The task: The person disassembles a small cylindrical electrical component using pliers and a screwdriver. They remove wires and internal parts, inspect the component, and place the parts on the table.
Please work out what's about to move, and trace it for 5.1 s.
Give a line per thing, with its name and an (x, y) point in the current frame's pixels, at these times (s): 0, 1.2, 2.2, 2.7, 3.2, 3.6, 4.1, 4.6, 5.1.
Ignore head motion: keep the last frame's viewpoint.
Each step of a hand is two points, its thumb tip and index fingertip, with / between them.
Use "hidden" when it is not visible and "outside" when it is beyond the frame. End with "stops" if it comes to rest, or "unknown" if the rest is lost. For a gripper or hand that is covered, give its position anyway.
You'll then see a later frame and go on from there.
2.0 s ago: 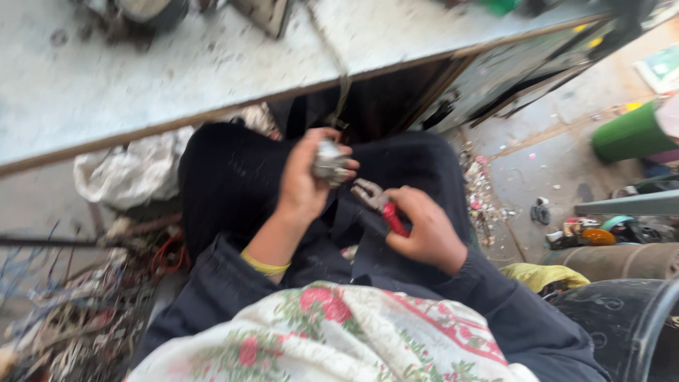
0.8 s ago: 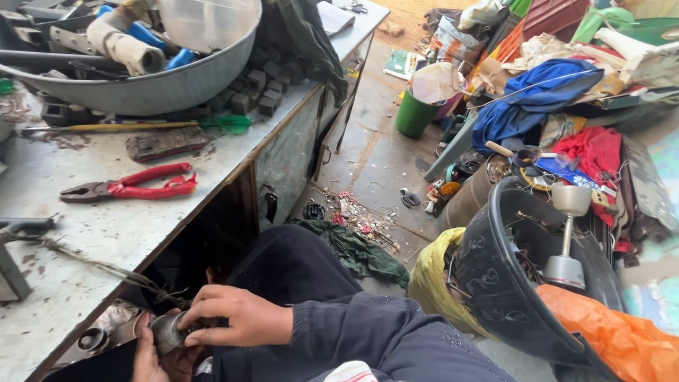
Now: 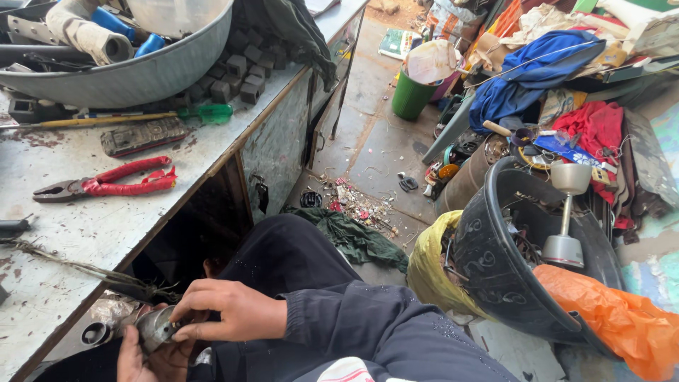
small cylindrical metal component: (157, 327) (178, 338) (170, 338) (164, 337) (162, 345) (162, 349) (164, 348) (207, 322) (216, 329)
left hand: (124, 329)/(151, 309) (160, 323)/(173, 316) (168, 325)/(166, 314) (175, 329)/(159, 320) (164, 333)/(159, 324) (169, 338)/(157, 330) (172, 336)/(160, 327) (229, 325)/(221, 293) (244, 339)/(221, 297)
right hand: (185, 340)/(180, 323) (188, 328)/(183, 315) (192, 329)/(187, 322) (191, 332)/(189, 322) (188, 339)/(187, 321) (191, 342)/(189, 331) (193, 341)/(185, 330) (225, 318)/(210, 310) (228, 317)/(214, 305)

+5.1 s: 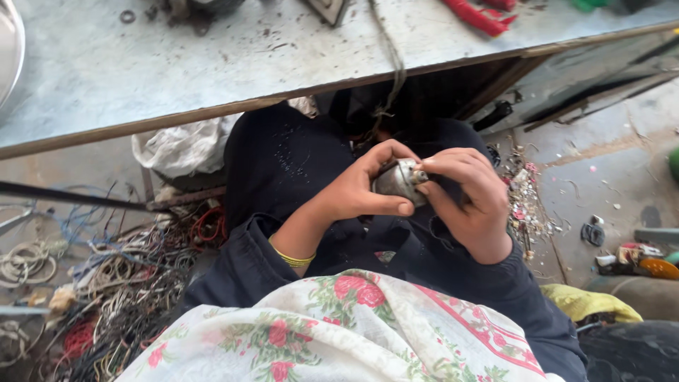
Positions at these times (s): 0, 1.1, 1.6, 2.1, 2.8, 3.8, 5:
small cylindrical metal component: (401, 183) (363, 167) (360, 159) (314, 35) (318, 27) (417, 146) (360, 110)
square metal plate with cord: (329, 10) (329, 10) (329, 10) (329, 10) (329, 10) outside outside
left hand: (409, 209)/(416, 164) (385, 194)/(359, 143) (381, 188)/(360, 132) (340, 49)/(308, 7) (336, 53)/outside (409, 159)/(397, 107) (387, 125)/(371, 75)
right hand: (420, 185)/(427, 166) (386, 189)/(389, 150) (454, 118)/(463, 100) (571, 26)/(578, 5) (529, 17)/outside outside (397, 118)/(377, 94)

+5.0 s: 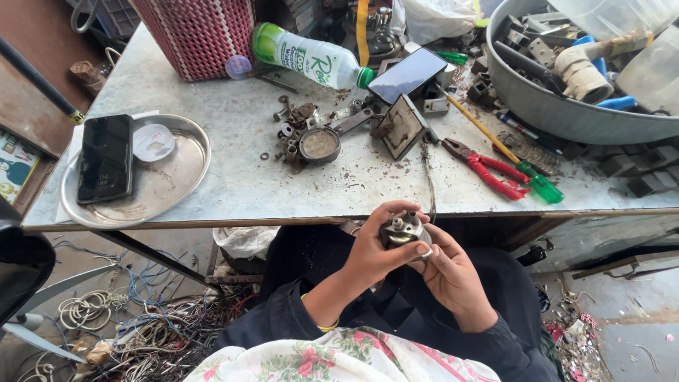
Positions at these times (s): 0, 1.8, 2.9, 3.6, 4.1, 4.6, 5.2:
small cylindrical metal component: (404, 233) (321, 179) (300, 187) (307, 185) stops
yellow screwdriver with green handle: (499, 145) (499, 145) (492, 141) (537, 164) (143, 207) (445, 268) (448, 288)
left hand: (425, 250)/(416, 211) (341, 178)/(326, 158) (315, 174)/(296, 156) (343, 198)/(336, 191) (192, 224)/(195, 194) (415, 283)/(431, 261) (428, 295)/(437, 282)
right hand: (435, 245)/(420, 223) (569, 160)/(565, 152) (542, 178)/(540, 169) (518, 260)/(518, 244) (393, 304)/(388, 304) (561, 288)/(579, 266) (563, 318)/(553, 293)

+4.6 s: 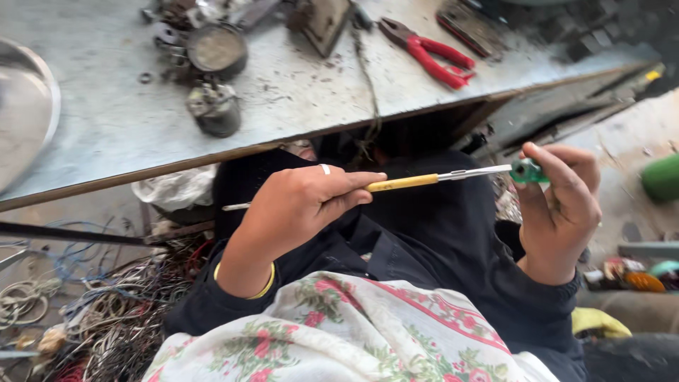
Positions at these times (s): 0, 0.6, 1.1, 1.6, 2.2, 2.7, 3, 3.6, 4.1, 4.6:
small cylindrical metal component: (215, 109) (215, 109) (215, 109) (215, 109) (224, 110) (227, 113) (230, 116) (234, 122) stops
red-handled pliers: (426, 52) (426, 52) (426, 52) (426, 52) (426, 52) (426, 52) (426, 52) (436, 58) (366, 131) (283, 144)
yellow screwdriver with green handle: (401, 183) (414, 195) (431, 182) outside (201, 64) (207, 70) outside outside outside outside
left hand: (368, 200)/(382, 173) (383, 207)/(390, 192) (398, 195)/(403, 183) outside/(62, 14) outside outside (174, 2)/outside (190, 1)/outside outside outside
right hand: (510, 172)/(527, 147) (510, 199)/(502, 178) (505, 180)/(512, 160) (297, 157)/(284, 86) (239, 147)/(228, 86) (238, 149)/(229, 88) (237, 147)/(224, 79) (456, 67)/(452, 53) (373, 144)/(374, 113) (301, 161)/(305, 121)

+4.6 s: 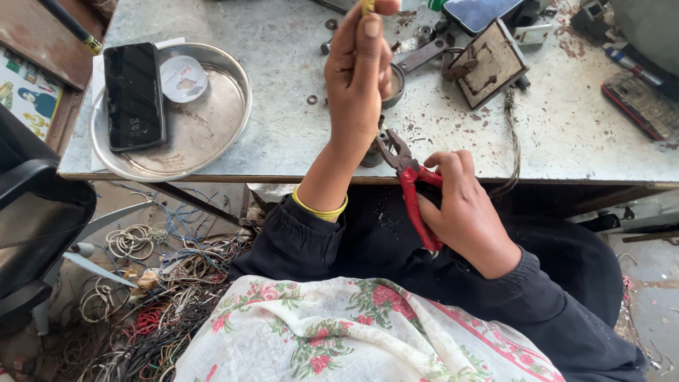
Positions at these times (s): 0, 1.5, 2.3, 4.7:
red-handled pliers: (412, 180) (410, 174) (430, 157) (546, 143)
yellow screwdriver with green handle: (368, 8) hidden (394, 4) hidden
left hand: (373, 29)/(393, 16) (376, 63)/(381, 102) (385, 60)/(408, 74) (388, 37)/(403, 46)
right hand: (415, 197)/(431, 162) (400, 212)/(423, 171) (421, 200)/(418, 153) (397, 223)/(391, 214)

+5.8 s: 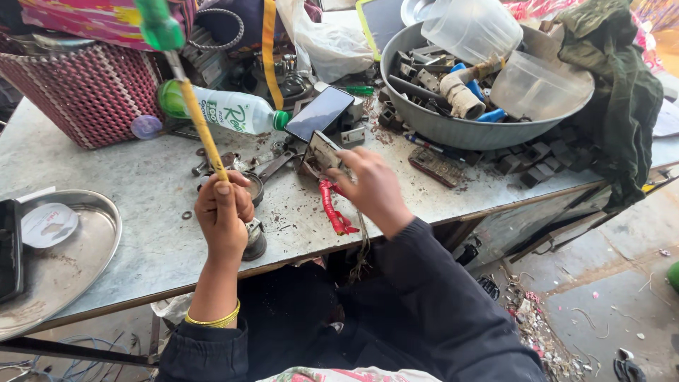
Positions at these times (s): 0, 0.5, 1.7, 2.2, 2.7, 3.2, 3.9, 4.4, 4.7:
yellow screwdriver with green handle: (199, 122) (186, 126) (179, 111) (141, 151) (152, 186) (177, 191) stops
left hand: (221, 185)/(243, 186) (213, 187)/(235, 186) (208, 172)/(232, 170) (191, 174)/(202, 171) (182, 194)/(183, 191) (282, 172)/(245, 131) (337, 174)/(307, 136) stops
right hand: (330, 174)/(340, 154) (299, 194)/(325, 155) (323, 184)/(322, 156) (318, 188)/(320, 156) (323, 191)/(320, 169) (294, 204)/(315, 170) (306, 222)/(317, 190) (319, 214)/(319, 191) (323, 214)/(321, 191)

